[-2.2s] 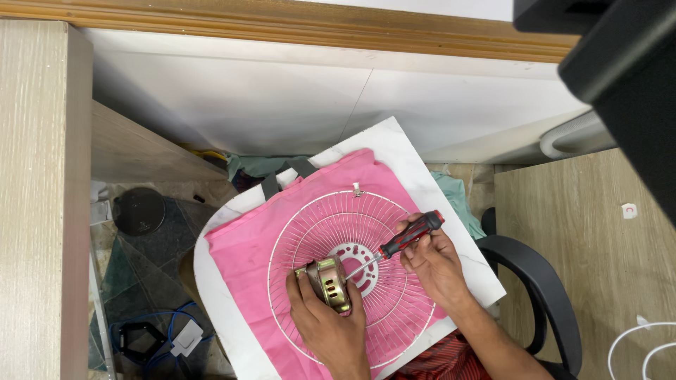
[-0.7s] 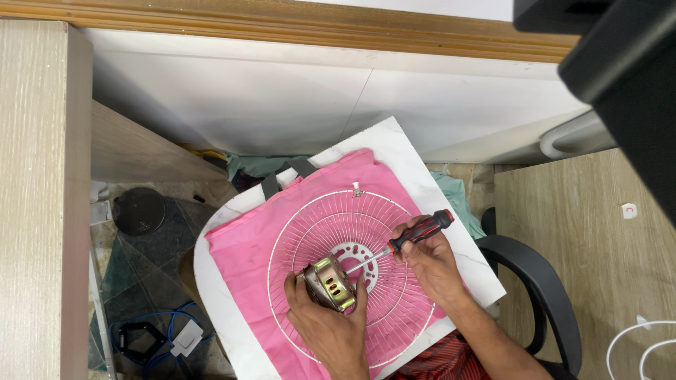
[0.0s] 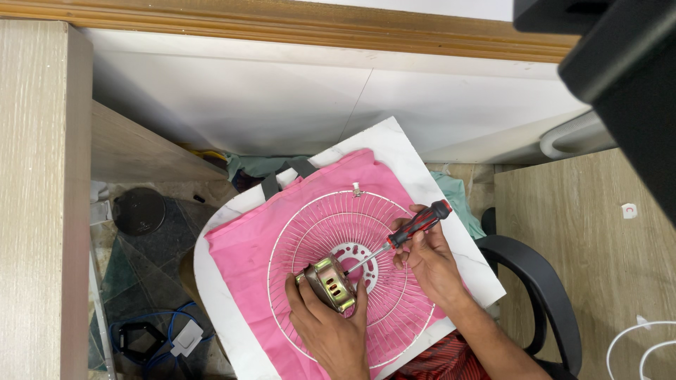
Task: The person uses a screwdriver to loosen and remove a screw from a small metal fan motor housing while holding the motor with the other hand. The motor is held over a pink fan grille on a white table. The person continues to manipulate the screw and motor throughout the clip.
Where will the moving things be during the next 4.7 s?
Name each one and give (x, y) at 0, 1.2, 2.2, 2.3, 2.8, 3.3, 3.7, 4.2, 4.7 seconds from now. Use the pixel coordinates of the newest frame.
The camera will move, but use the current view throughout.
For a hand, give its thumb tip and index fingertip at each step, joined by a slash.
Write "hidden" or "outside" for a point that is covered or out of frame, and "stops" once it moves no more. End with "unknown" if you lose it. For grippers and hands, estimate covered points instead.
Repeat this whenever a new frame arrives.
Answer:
metal fan motor: (328, 283) (319, 283) (316, 282) (315, 282) (310, 283) (313, 282) stops
red and black screwdriver: (400, 236) (392, 244) (379, 265) (376, 269) (378, 253) stops
left hand: (361, 279)/(299, 276) (356, 280)/(332, 260) (344, 282)/(335, 260) (344, 285)/(337, 262) (341, 277)/(324, 257) (341, 278)/(317, 261) (344, 279)/(283, 282) stops
right hand: (418, 232)/(413, 208) (404, 252)/(402, 223) (392, 255)/(394, 238) (386, 259)/(390, 242) (398, 261)/(397, 232) (405, 249)/(399, 235) (399, 252)/(396, 231) (397, 252)/(390, 238) (396, 254)/(392, 236)

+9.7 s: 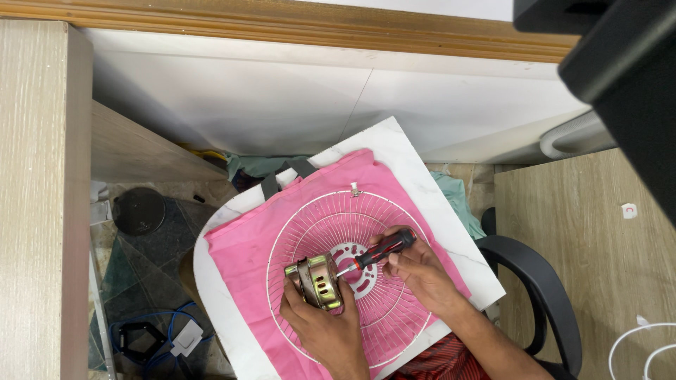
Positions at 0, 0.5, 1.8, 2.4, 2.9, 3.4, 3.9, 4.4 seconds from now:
right hand: (395, 258)/(388, 235) (391, 256)/(388, 235) (398, 260)/(396, 240) (389, 253)/(375, 254) (392, 260)/(384, 245) (391, 262)/(389, 236) (397, 259)/(392, 236) (389, 257)/(382, 241)

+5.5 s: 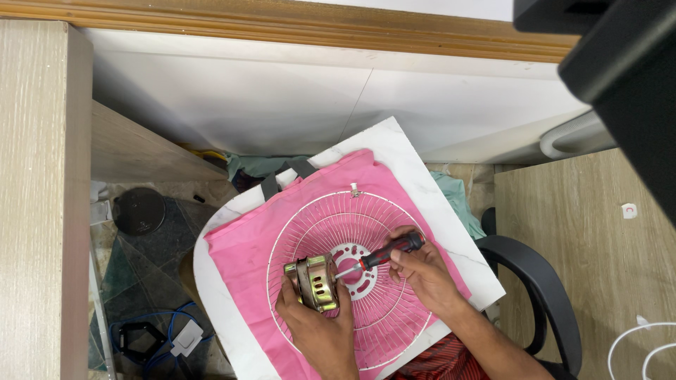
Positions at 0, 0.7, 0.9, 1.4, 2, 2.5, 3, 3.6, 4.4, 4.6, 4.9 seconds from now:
red and black screwdriver: (380, 256) (381, 258) (381, 255) (380, 258) (380, 257) (380, 256) (380, 257) (378, 255) (376, 254) (385, 250) (400, 247)
right hand: (397, 253)/(391, 235) (398, 256)/(393, 237) (398, 261)/(394, 235) (394, 257)/(390, 238) (395, 255)/(391, 237) (398, 262)/(398, 234) (393, 254)/(388, 238) (395, 261)/(393, 236) (393, 262)/(384, 240) (402, 247)/(394, 234) (424, 235)/(411, 233)

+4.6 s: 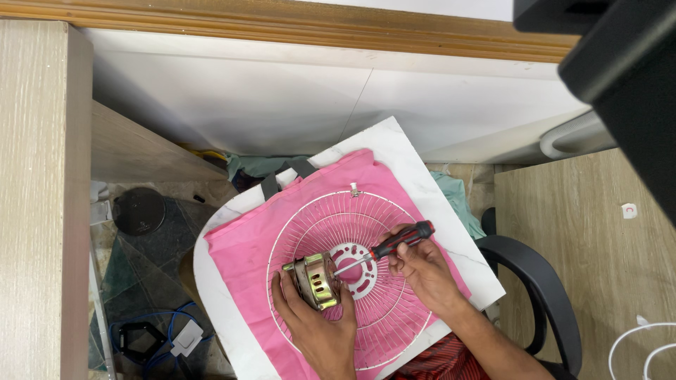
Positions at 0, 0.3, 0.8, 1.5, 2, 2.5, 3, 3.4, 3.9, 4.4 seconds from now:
metal fan motor: (312, 282) (313, 281) (313, 272) (315, 270) (313, 270) (325, 270) (321, 278) (319, 278) (322, 276) (326, 274)
red and black screwdriver: (384, 249) (399, 247) (391, 256) (395, 250) (393, 250) (405, 244) (407, 250) (397, 252) (401, 249) (405, 246)
left hand: (344, 284)/(281, 273) (351, 284)/(281, 276) (348, 288)/(289, 268) (313, 297)/(286, 272) (309, 294)/(282, 272) (325, 294)/(303, 269) (320, 297)/(296, 280) (316, 297)/(294, 270) (334, 293)/(303, 269) (330, 300)/(303, 267)
right hand: (402, 246)/(393, 233) (423, 235)/(411, 233) (418, 240)/(403, 238) (423, 235)/(408, 234) (413, 245)/(407, 226) (423, 238)/(410, 226) (424, 238)/(413, 227) (413, 241)/(404, 232) (420, 238)/(412, 230) (424, 235)/(414, 228)

